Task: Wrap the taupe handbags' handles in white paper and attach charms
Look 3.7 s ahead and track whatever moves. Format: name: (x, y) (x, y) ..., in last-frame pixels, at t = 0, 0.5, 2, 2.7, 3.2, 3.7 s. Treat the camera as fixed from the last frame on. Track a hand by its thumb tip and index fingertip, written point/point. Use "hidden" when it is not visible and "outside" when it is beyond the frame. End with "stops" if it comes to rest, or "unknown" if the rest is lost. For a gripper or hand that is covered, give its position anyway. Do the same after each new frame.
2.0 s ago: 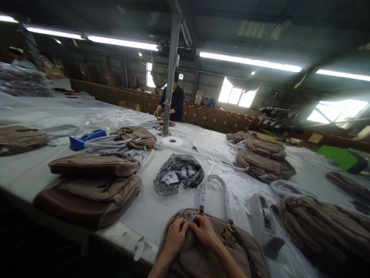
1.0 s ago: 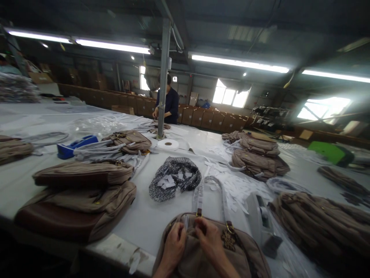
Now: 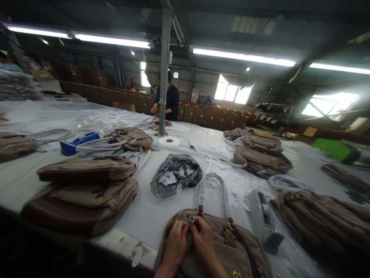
piece of clear tape: hidden hidden hidden (277, 230) (282, 259) (192, 227)
left hand: (186, 225)/(189, 231) (187, 227)/(191, 226) (191, 231)/(190, 230) unknown
right hand: (192, 223)/(189, 224) (191, 222)/(190, 224) (278, 224)/(273, 224) (281, 235)/(280, 241) (282, 253)/(280, 263) (194, 232)/(192, 237)

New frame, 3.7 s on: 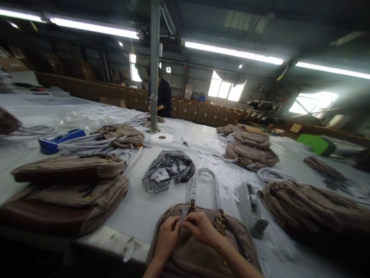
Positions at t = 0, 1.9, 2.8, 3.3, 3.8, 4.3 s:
taupe handbag with gold charm: (202, 242) (186, 221) (203, 239) (204, 240) (203, 241) (203, 236)

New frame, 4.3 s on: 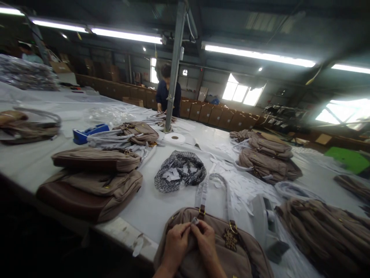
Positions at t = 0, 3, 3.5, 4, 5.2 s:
taupe handbag with gold charm: (213, 246) hidden hidden (218, 236) (211, 264)
white paper sleeve: (194, 222) hidden hidden hidden (197, 232)

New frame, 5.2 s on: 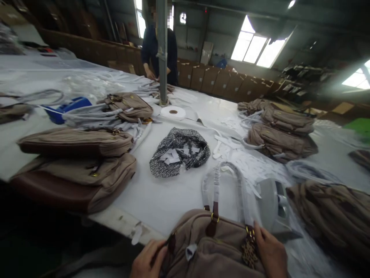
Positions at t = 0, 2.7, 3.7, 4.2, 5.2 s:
taupe handbag with gold charm: (214, 249) (213, 227) (217, 236) (214, 237) (222, 202)
white paper sleeve: hidden (247, 202) (184, 199) (179, 206) (176, 208)
left hand: (165, 246)/(166, 241) (179, 213)/(180, 208) (178, 216)/(181, 216) (177, 217)/(180, 216) unknown
right hand: (263, 239)/(253, 225) (247, 199)/(243, 206) (183, 198)/(182, 196) (180, 206)/(180, 211) (177, 213)/(176, 212)

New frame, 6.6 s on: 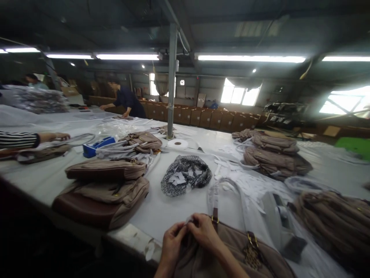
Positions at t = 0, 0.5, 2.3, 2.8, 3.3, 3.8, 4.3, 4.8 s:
piece of clear tape: hidden hidden (291, 225) (298, 244) (301, 258) (189, 224) hidden hidden
right hand: (192, 224)/(191, 228) (193, 223)/(193, 227) (299, 227)/(296, 236) (304, 244)/(300, 249) (300, 257)/(296, 262) (190, 229)/(190, 237) (190, 224)/(191, 228) (191, 221)/(192, 230)

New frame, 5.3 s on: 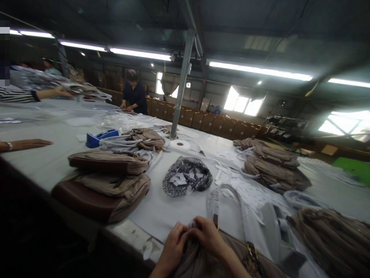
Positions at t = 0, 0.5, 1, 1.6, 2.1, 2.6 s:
taupe handbag with gold charm: (227, 256) (229, 254) (229, 256) (229, 256) (229, 257) (236, 275)
left hand: (188, 230)/(189, 237) (187, 229)/(187, 233) (184, 232)/(187, 236) (182, 232)/(185, 238) (186, 233)/(186, 224) (184, 238)/(184, 234)
right hand: (194, 230)/(194, 231) (202, 225)/(198, 218) (191, 232)/(187, 230) (190, 233)/(185, 232) (191, 233)/(186, 233) (191, 229)/(189, 231)

